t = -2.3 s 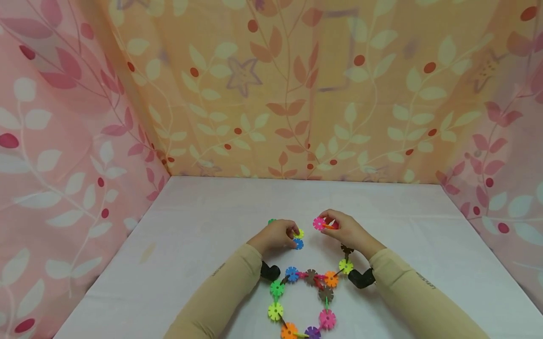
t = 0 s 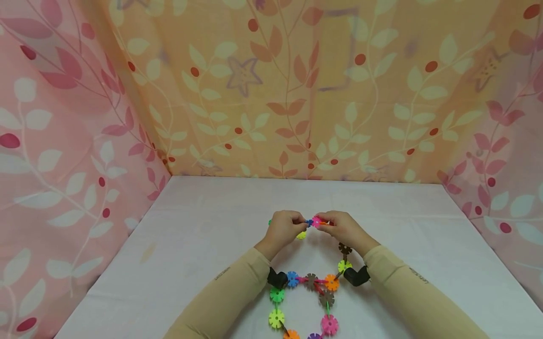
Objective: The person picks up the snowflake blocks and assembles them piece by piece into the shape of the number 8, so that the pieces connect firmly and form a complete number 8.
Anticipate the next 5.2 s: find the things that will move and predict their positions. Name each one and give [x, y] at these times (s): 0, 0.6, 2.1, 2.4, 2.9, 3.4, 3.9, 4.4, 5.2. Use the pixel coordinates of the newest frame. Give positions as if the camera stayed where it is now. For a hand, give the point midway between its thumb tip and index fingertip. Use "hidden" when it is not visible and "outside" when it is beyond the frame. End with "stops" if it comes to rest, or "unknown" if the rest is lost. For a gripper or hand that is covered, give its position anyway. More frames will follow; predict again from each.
multicolored snowflake block assembly: [311, 282] [308, 281] [304, 277] stops
blue snowflake block: [309, 222] [309, 223] [322, 232] [318, 231] stops
pink snowflake block: hidden hidden [292, 227] [307, 226] [307, 227] stops
left hand: [307, 227] [305, 226] [291, 227] [305, 225] [305, 227] stops
right hand: [315, 223] [316, 223] [330, 235] [322, 232] [323, 229] [321, 231] stops

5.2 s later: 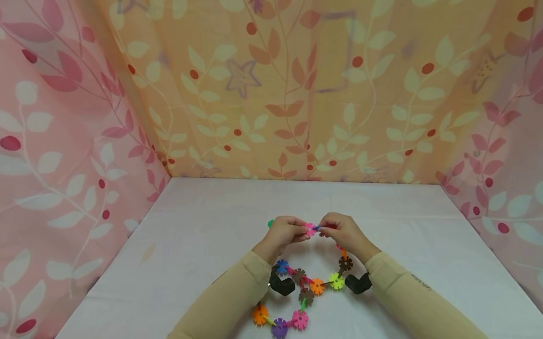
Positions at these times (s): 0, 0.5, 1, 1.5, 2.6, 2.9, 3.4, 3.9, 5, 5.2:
multicolored snowflake block assembly: [300, 277] [301, 278] [300, 277] [299, 273] [284, 267] stops
blue snowflake block: [317, 229] [316, 231] [326, 233] [326, 238] [320, 250] [320, 250] [319, 250] [320, 247] [315, 242] [314, 241]
pink snowflake block: [310, 230] [309, 232] [318, 234] [320, 238] [313, 249] [313, 248] [313, 248] [314, 246] [309, 240] [308, 239]
left hand: [307, 229] [306, 232] [273, 272] [267, 258] [300, 230] [298, 234] stops
right hand: [317, 231] [316, 234] [326, 237] [327, 243] [317, 254] [317, 252] [316, 252] [316, 249] [308, 243] [306, 243]

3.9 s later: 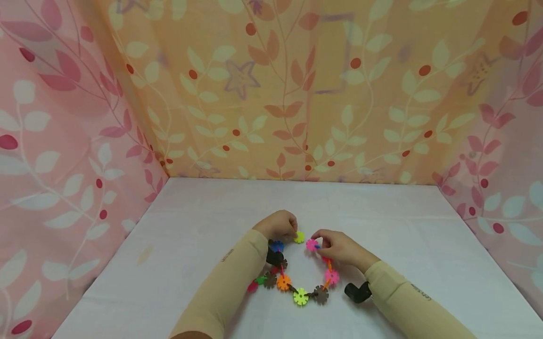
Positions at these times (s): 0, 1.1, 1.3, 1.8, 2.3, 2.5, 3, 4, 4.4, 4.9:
pink snowflake block: [312, 246] [308, 240] [306, 239] [305, 242] [304, 244] [304, 244] [301, 247] [310, 246] stops
left hand: [294, 237] [294, 237] [295, 238] [294, 240] [293, 242] [294, 242] [286, 238] [286, 232] [284, 231] [300, 241]
right hand: [314, 249] [306, 243] [305, 243] [302, 247] [301, 248] [300, 249] [298, 250] [307, 251] stops

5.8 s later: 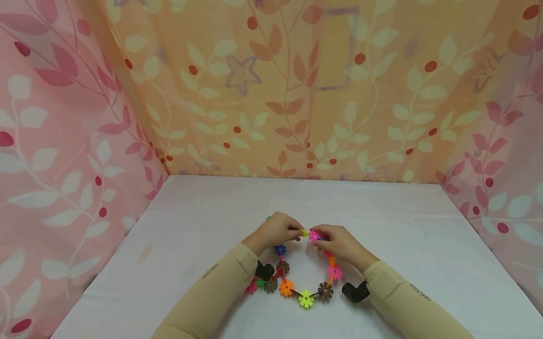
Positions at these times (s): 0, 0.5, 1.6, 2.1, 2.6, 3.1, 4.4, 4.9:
brown snowflake block: hidden hidden [279, 230] [280, 231] [291, 221] [299, 231] stops
left hand: [303, 237] [303, 238] [277, 225] [278, 233] [288, 227] [298, 231] stops

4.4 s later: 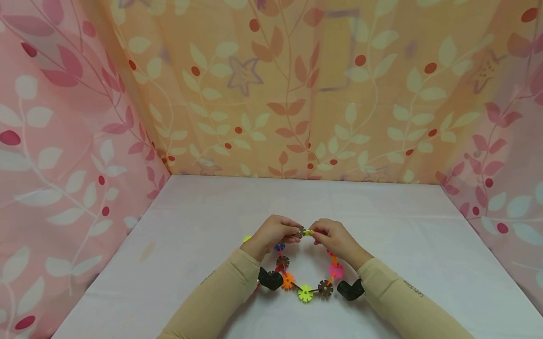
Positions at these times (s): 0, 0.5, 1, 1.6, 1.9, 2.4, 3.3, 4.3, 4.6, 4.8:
neon yellow snowflake block: [309, 233] [310, 234] [311, 236] [312, 239] [315, 236] [316, 231] [315, 230] [320, 229] stops
brown snowflake block: [301, 232] [303, 233] [302, 236] [304, 238] [305, 234] [308, 228] [307, 228] [312, 226] stops
green snowflake block: [271, 221] [271, 221] [271, 221] [273, 221] [274, 217] [298, 229] [299, 231] [306, 228] stops
left hand: [300, 230] [300, 230] [271, 216] [271, 223] [272, 218] [292, 234] [293, 237] [301, 231] [301, 232] [301, 236]

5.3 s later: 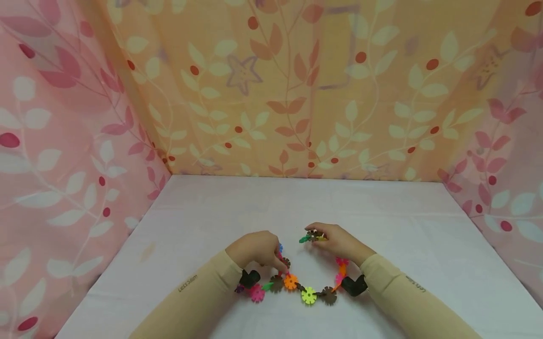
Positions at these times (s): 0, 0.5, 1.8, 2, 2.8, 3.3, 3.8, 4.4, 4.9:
multicolored snowflake block assembly: [284, 265] [291, 258] [298, 250] [299, 252] [301, 253] [299, 251] [299, 249] [298, 249] hidden
blue snowflake block: hidden [344, 263] [331, 288] [331, 290] [329, 289] [327, 291] [328, 287] [328, 286] hidden
neon yellow snowflake block: [322, 238] hidden [326, 269] [327, 272] [326, 271] [325, 273] [324, 270] hidden hidden
green snowflake block: [305, 239] [312, 247] [308, 257] [307, 257] [308, 255] [305, 255] [307, 253] [307, 252] hidden
left hand: [278, 269] [281, 266] [300, 258] [300, 259] [303, 260] [301, 258] stops
right hand: [307, 239] [314, 248] [311, 262] [309, 262] [310, 260] [308, 262] [309, 258] [309, 257] unknown

